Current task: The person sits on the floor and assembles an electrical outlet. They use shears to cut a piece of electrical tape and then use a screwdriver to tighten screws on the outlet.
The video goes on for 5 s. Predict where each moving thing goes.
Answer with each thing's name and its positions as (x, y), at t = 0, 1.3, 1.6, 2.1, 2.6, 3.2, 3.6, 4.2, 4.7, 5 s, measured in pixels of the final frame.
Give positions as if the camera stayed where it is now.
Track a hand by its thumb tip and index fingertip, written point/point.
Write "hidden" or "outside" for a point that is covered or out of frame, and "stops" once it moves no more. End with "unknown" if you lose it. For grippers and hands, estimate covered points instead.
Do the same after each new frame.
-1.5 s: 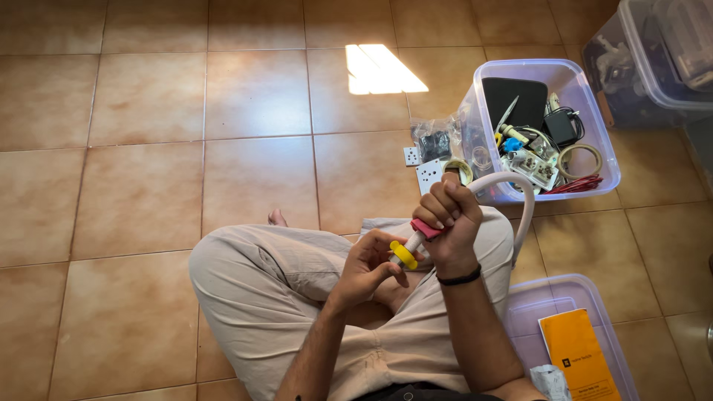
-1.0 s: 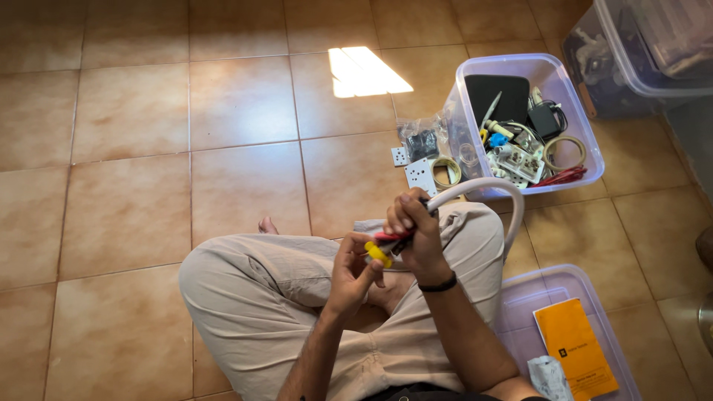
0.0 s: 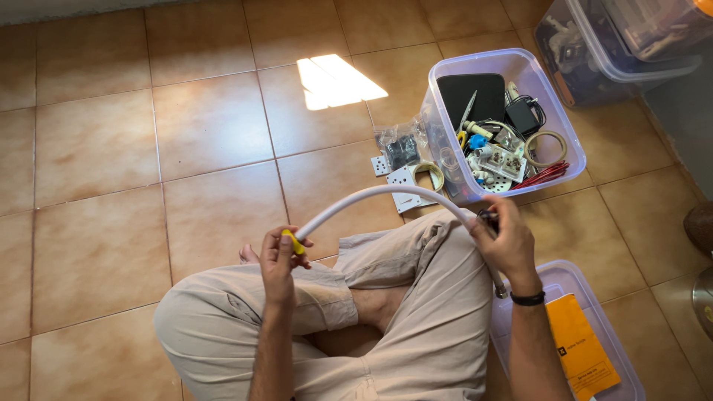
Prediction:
white hose with yellow fitting: (414, 190) (472, 127) (471, 128) (477, 125) (465, 105) (435, 142) (432, 153) (424, 162) stops
dark patterned cloth with pink patch: (489, 221) (480, 207) (477, 206) (479, 206) (463, 185) (432, 184) (421, 192) (418, 194) stops
roll of beige tape: (427, 177) (426, 170) (423, 174) (408, 178) (394, 182) stops
white switch and socket plate: (403, 188) (390, 175) (384, 177) (368, 179) (366, 189) stops
small white socket: (380, 165) (380, 165) (373, 162) (358, 166) (349, 171) stops
clear plastic bag of dark parts: (400, 148) (395, 143) (396, 143) (383, 145) (374, 151) stops
white outlet frame plate: hidden (434, 188) (430, 189) (416, 194) (397, 204) stops
left hand: (285, 235)/(295, 230) (432, 195)/(429, 155) (428, 195)/(427, 156) (415, 198)/(412, 160) (420, 176)/(415, 164) (380, 217)/(375, 216) (378, 230)/(372, 228) (383, 232)/(379, 223) (374, 234)/(375, 224) (371, 234)/(375, 226)
right hand: (475, 225)/(490, 204) (472, 196)/(468, 196) (469, 194)/(466, 195) (471, 192)/(470, 193) (463, 171)/(455, 173) (423, 178)/(436, 168) (417, 195)/(437, 171) (419, 200)/(424, 188) (415, 215)/(420, 191) (414, 210)/(419, 189)

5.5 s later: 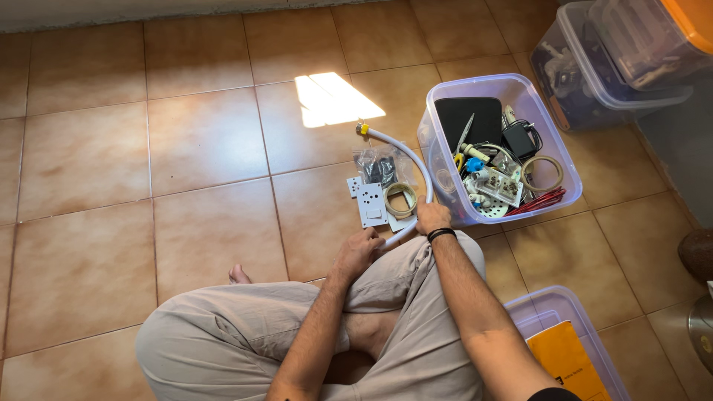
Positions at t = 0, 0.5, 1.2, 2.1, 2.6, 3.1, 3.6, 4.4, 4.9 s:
dark patterned cloth with pink patch: (421, 210) (422, 208) (414, 209) (416, 207) (418, 209) (419, 206) (416, 198) (412, 209) (406, 216)
left hand: (377, 251)/(382, 243) (381, 248)/(378, 241) (372, 253)/(368, 247) (367, 249)/(362, 235) (364, 255)/(359, 213) (360, 248)/(357, 211) (339, 233)/(332, 228) (354, 252)/(355, 242) (359, 255)/(367, 242)
right hand: (422, 222)/(426, 203) (424, 217)/(423, 204) (403, 226)/(423, 208) (411, 214)/(424, 205) (414, 221)/(420, 207) (424, 213)/(427, 198) (404, 199)/(422, 183) (425, 202)/(427, 197) (417, 210)/(415, 204)

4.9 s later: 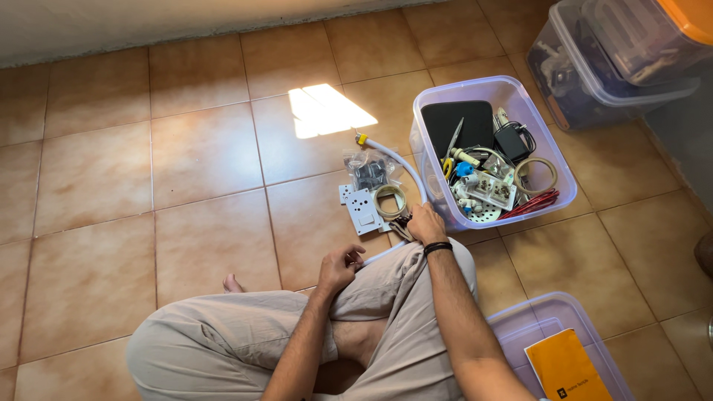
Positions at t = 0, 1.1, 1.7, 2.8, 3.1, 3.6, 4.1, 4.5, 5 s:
dark patterned cloth with pink patch: (402, 225) (409, 227) (406, 226) (414, 236) (409, 245) (410, 242) (395, 232) (378, 220) (397, 201)
left hand: (353, 264)/(361, 251) (363, 272)/(362, 266) (372, 269)/(370, 261) (373, 265)/(378, 259) (376, 268)/(382, 261) (369, 269)/(365, 263) (363, 259)/(360, 258) (376, 217)/(376, 212) (384, 177)/(383, 177)
right hand: (413, 219)/(412, 213) (421, 213)/(423, 207) (420, 201)/(419, 197) (418, 224)/(419, 214) (416, 237)/(412, 230) (418, 233)/(413, 225) (391, 223)/(392, 212) (378, 220)/(381, 205) (386, 202)/(402, 186)

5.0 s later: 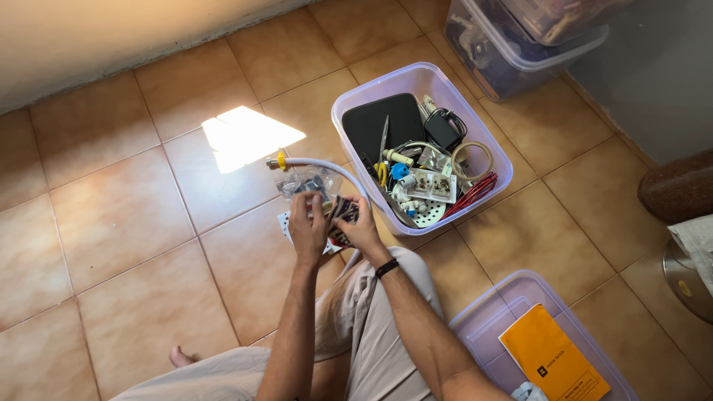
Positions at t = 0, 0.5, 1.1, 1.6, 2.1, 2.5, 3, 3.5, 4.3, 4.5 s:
dark patterned cloth with pink patch: (342, 217) (325, 223) (332, 247) (324, 254) (288, 288) (303, 285) (298, 281) (324, 249) (390, 208) (389, 205)
thin flat metal blade: (385, 195) (398, 205) (358, 172) (271, 263) (272, 271) (293, 269) (296, 291) (323, 284) (360, 206) (352, 205)
left hand: (320, 198)/(320, 198) (385, 178)/(384, 173) (336, 192)/(339, 185) (272, 293)/(279, 290) (282, 298)/(286, 304) (300, 315)/(299, 311) (302, 320)/(300, 313) (322, 314)/(319, 316) (359, 205)/(372, 218) (363, 213)/(369, 219)
right hand: (332, 219)/(344, 198) (332, 227)/(328, 219) (324, 242)/(326, 222) (323, 256)/(325, 246) (303, 277)/(288, 281) (300, 276)/(293, 282) (294, 272)/(287, 273) (325, 237)/(316, 243) (395, 201)/(387, 198) (396, 196)/(387, 197)

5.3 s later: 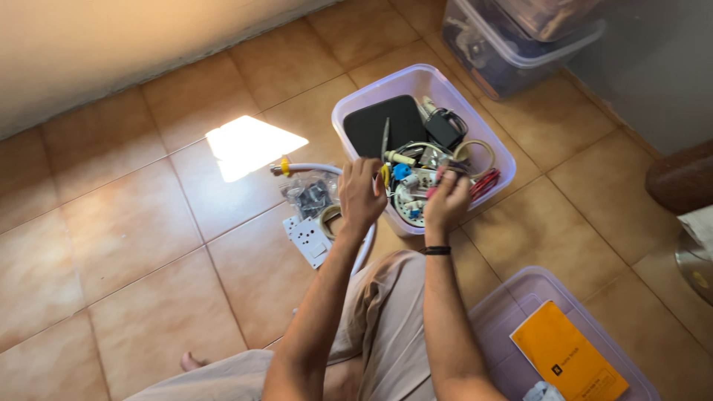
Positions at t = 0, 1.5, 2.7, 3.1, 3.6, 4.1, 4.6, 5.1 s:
dark patterned cloth with pink patch: (449, 176) (421, 176) (314, 293) (308, 303) (277, 364) (293, 353) (283, 358) (285, 346)
yellow-handled scissors: (384, 158) (298, 228) (278, 308) (278, 331) (269, 339) stops
left hand: (379, 177)/(380, 165) (286, 268)/(282, 246) (256, 345)/(255, 325) (268, 335)/(273, 333) (269, 334)/(270, 334) (271, 342)/(271, 347) (267, 337)/(272, 338) (265, 336)/(271, 344)
right hand: (451, 171)/(442, 174) (419, 171)/(424, 175) (302, 306)/(303, 290) (300, 318)/(297, 305) (276, 363)/(266, 343) (282, 346)/(286, 344) (276, 351)/(277, 344) (281, 336)/(278, 332)

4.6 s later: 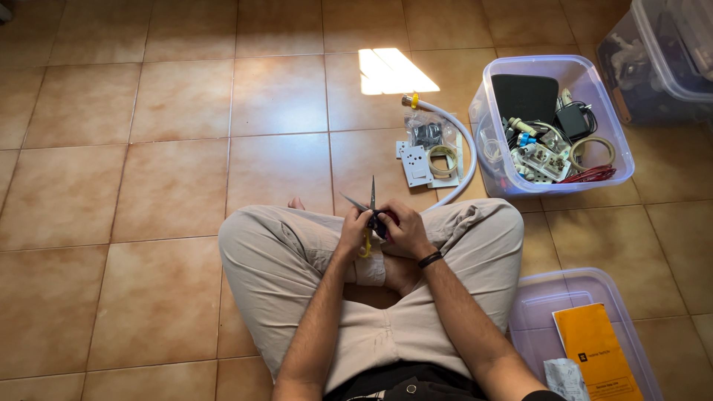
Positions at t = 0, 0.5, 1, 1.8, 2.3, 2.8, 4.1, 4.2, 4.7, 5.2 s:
dark patterned cloth with pink patch: (382, 223) (388, 215) (387, 220) (391, 217) (385, 217) (399, 209) (393, 212) (395, 213) (394, 210) (407, 208)
right hand: (381, 214)/(382, 211) (389, 205)/(387, 203) (389, 204)/(385, 213) (392, 200)/(385, 214) (378, 218)/(380, 217) (403, 195)/(395, 201) (390, 201)/(392, 211) (397, 197)/(398, 212) (393, 201)/(397, 205) (414, 189)/(409, 201)

